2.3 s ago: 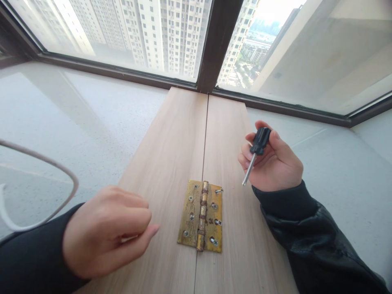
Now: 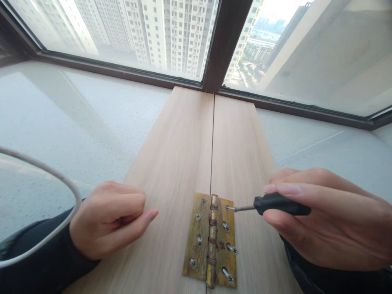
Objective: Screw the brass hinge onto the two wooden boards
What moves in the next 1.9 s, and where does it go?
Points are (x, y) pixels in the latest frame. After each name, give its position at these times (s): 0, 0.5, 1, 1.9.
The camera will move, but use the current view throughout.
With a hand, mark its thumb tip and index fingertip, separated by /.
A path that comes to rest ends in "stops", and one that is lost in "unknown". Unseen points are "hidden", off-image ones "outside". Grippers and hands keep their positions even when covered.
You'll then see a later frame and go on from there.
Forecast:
black-handled screwdriver: (265, 197) (269, 208) (267, 210) (279, 207)

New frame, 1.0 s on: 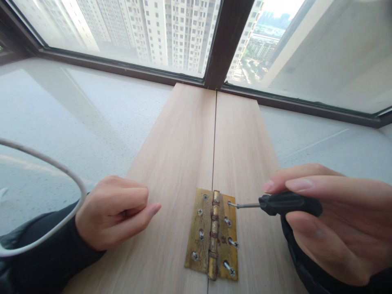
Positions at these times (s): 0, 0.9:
black-handled screwdriver: (270, 204) (281, 202)
right hand: (277, 205)/(291, 186) (277, 196)/(291, 192)

